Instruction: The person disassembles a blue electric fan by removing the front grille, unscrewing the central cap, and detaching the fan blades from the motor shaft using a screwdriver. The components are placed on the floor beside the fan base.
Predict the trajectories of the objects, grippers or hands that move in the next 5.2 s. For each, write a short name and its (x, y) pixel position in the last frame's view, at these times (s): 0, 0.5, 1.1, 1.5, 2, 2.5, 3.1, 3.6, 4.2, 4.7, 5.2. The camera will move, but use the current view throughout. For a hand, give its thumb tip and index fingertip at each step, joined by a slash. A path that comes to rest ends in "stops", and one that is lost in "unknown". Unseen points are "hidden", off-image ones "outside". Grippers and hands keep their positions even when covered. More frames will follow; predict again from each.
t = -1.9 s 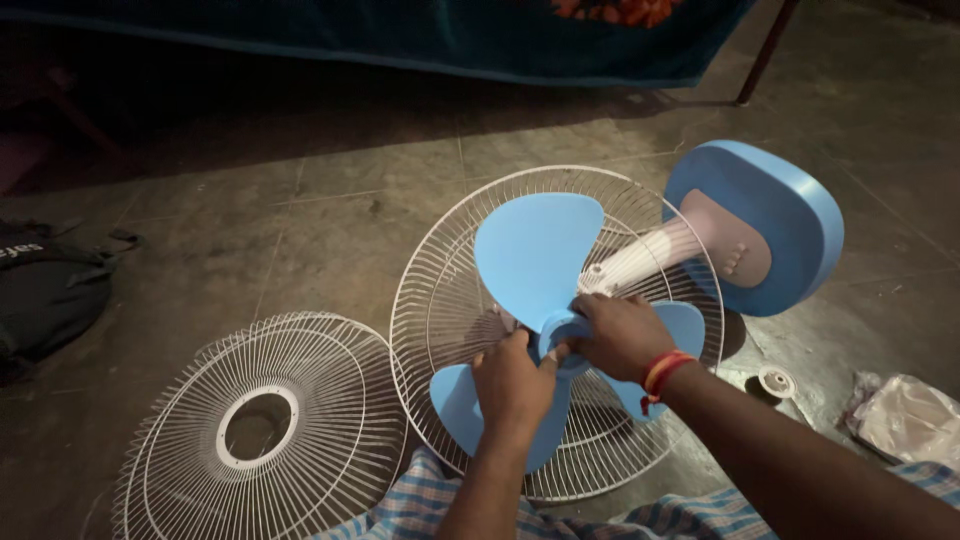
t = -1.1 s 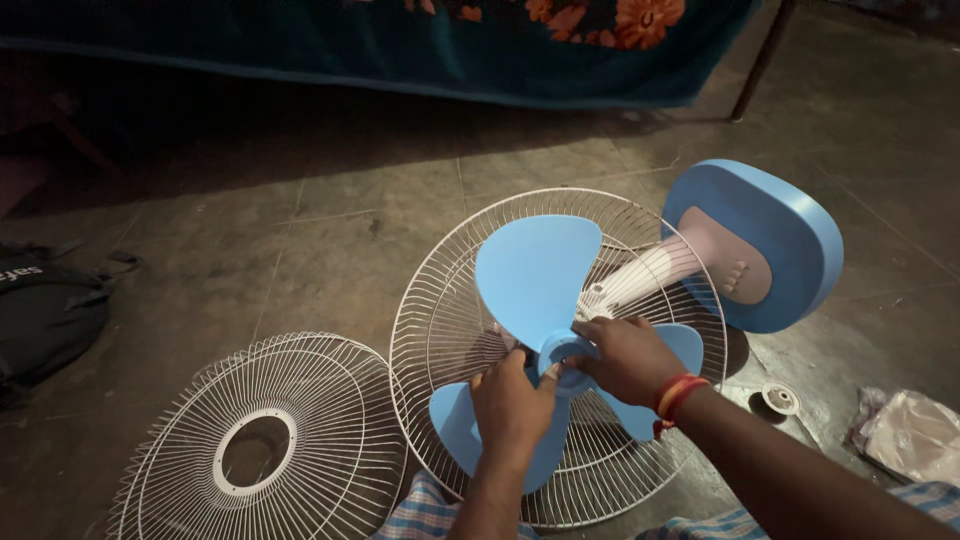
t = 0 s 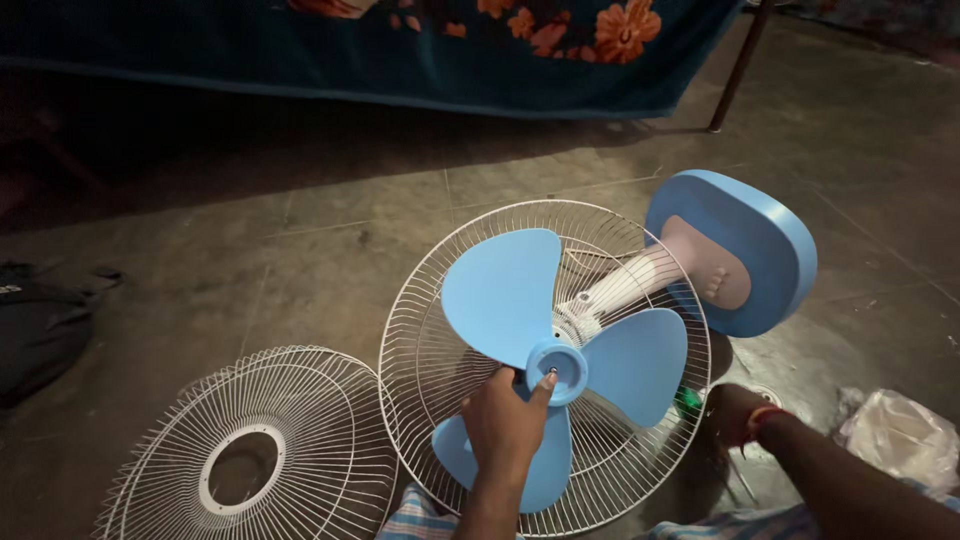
green-handled screwdriver: (696, 407) (801, 288) (628, 352) (619, 370) (642, 290) (584, 290) (612, 321) (604, 333) (594, 356) (595, 354) (600, 343)
right hand: (722, 433)/(715, 420) (804, 287)/(797, 288) (625, 366)/(630, 352) (610, 392)/(615, 378) (647, 288)/(672, 258) (577, 279)/(587, 261) (616, 333)/(629, 317) (604, 352)/(618, 331) (591, 378)/(591, 364) (593, 370)/(591, 345) (613, 332)/(628, 333)

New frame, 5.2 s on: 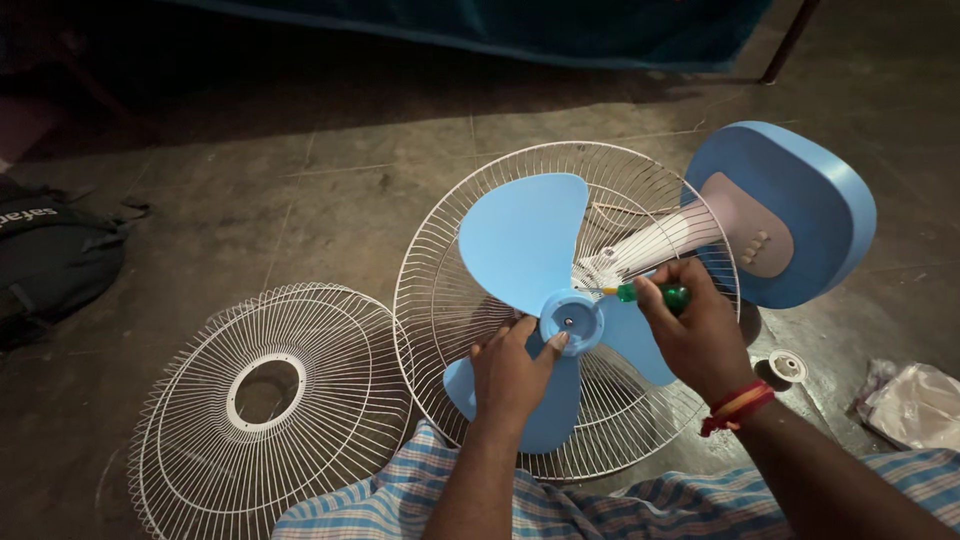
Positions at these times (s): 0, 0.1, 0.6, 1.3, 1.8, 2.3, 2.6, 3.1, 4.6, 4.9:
right hand: (642, 284)/(657, 287) (636, 295)/(654, 287) (632, 286)/(638, 282) (640, 295)/(621, 274) (663, 281)/(673, 270) (629, 291)/(637, 260) (633, 299)/(633, 263) (644, 275)/(650, 254) (639, 294)/(631, 261) (648, 278)/(652, 242)

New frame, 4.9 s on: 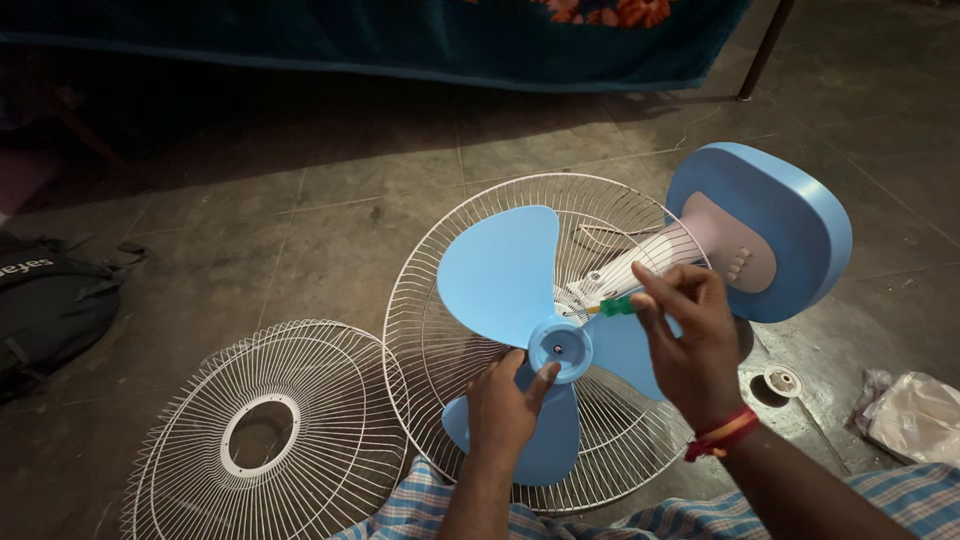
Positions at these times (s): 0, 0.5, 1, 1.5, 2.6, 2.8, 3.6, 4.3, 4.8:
green-handled screwdriver: (612, 306) (610, 305) (597, 317) (607, 312) (609, 309) (609, 310) (611, 328) (661, 320) (584, 346)
right hand: (631, 303)/(632, 267) (636, 314)/(625, 287) (594, 344)/(596, 312) (615, 314)/(618, 274) (611, 336)/(599, 302) (618, 307)/(622, 280) (593, 330)/(609, 320) (628, 307)/(614, 312) (567, 365)/(562, 316)

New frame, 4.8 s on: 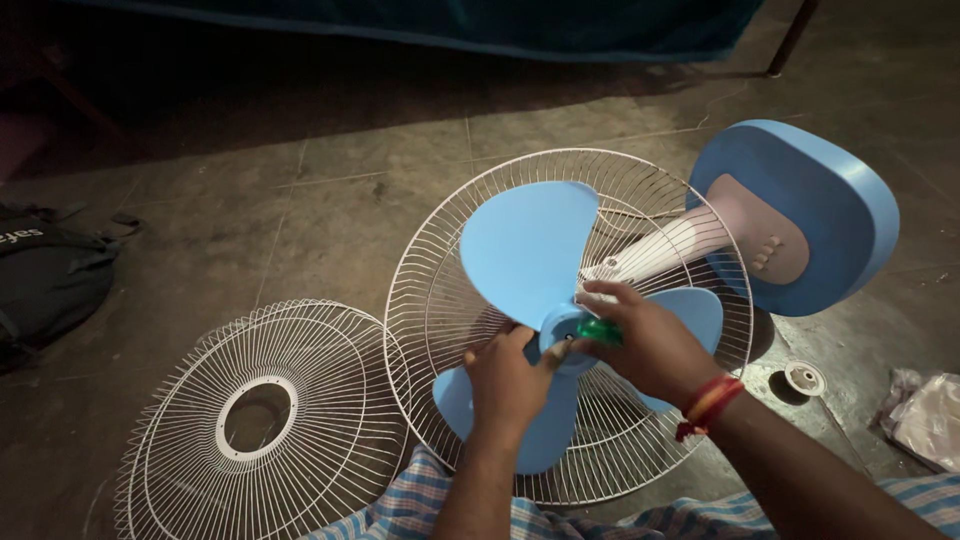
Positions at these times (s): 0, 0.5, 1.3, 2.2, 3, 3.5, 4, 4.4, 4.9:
blue three-blade fan propeller: (569, 337) (569, 337) (571, 334) (570, 338) (584, 356) (556, 356) (244, 399) (226, 409) (225, 422)
green-handled screwdriver: (598, 332) (601, 331) (602, 325) (603, 329) (621, 343) (584, 386) (317, 399) (279, 398) (282, 412)
left hand: (570, 346)/(544, 343) (566, 346)/(539, 334) (570, 348)/(539, 334) (577, 350)/(543, 340) (592, 372)/(556, 356) (558, 373)/(526, 356) (237, 401)/(253, 394) (218, 408)/(231, 422) (227, 428)/(225, 472)
right hand: (581, 351)/(577, 300) (576, 344)/(578, 302) (577, 341)/(584, 301) (584, 347)/(589, 312) (598, 361)/(599, 317) (588, 382)/(574, 285) (309, 418)/(275, 360) (273, 408)/(259, 380) (263, 421)/(260, 379)

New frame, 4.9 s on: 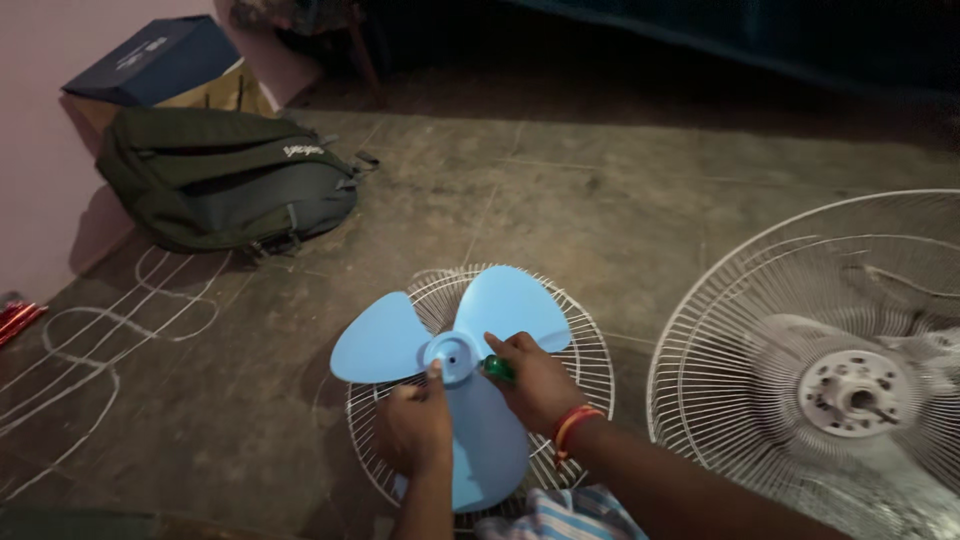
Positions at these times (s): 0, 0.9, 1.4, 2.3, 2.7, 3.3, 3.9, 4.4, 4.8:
blue three-blade fan propeller: (451, 360) (472, 363) stops
green-handled screwdriver: (498, 369) outside outside (889, 429) (897, 429) (891, 415) outside outside outside
blue and white table fan body with rear grille: (907, 369) (907, 369) (907, 369) (909, 360) (919, 358) (915, 357) (907, 356) (929, 359) outside
left hand: (442, 364)/(427, 399) outside outside (683, 340)/(613, 338) (662, 337)/(633, 356) (679, 363)/(650, 371) (672, 338)/(656, 347) (670, 323)/(637, 331) (697, 320)/(672, 312)
right hand: (484, 371)/(484, 333) (952, 420)/(917, 411) outside/(934, 388) (839, 421)/(821, 404) (850, 419)/(845, 412) (850, 415)/(863, 428) outside outside outside

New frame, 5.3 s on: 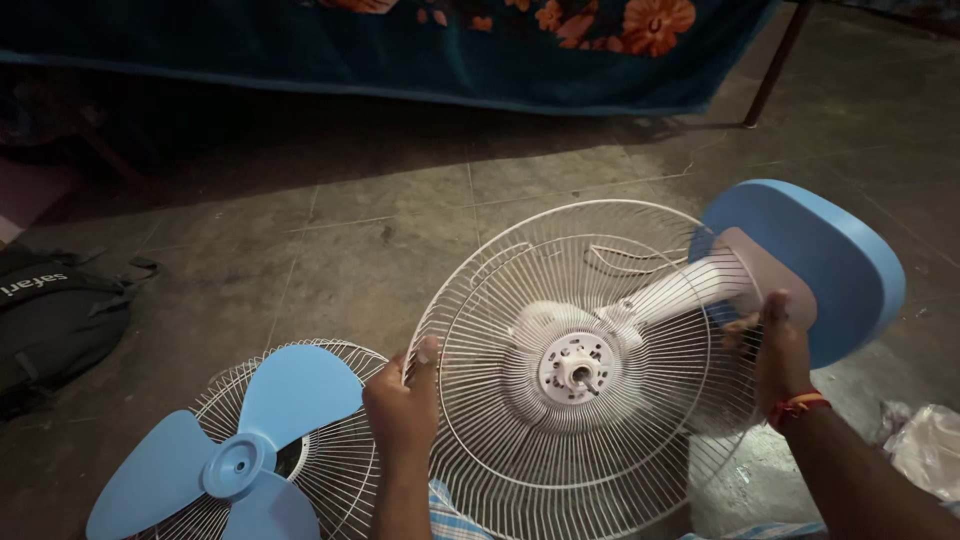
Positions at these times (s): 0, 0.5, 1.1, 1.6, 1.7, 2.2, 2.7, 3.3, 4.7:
green-handled screwdriver: (753, 341) (800, 293) (667, 353) (638, 437) (634, 436) (604, 423) (601, 413) (594, 392) hidden
left hand: (435, 338)/(424, 360) (435, 349)/(427, 368) (533, 377)/(505, 357) (568, 424)/(560, 408) (572, 427)/(562, 407) (565, 400)/(581, 415) (569, 390)/(595, 398) (572, 389)/(597, 405) (570, 383)/(593, 397)
right hand: (787, 296)/(740, 328) (773, 265)/(776, 294) (673, 356)/(666, 342) (644, 460)/(642, 429) (635, 456)/(635, 428) (602, 441)/(591, 414) (599, 443)/(637, 408) (601, 419)/(599, 402) (596, 425)/(584, 412)

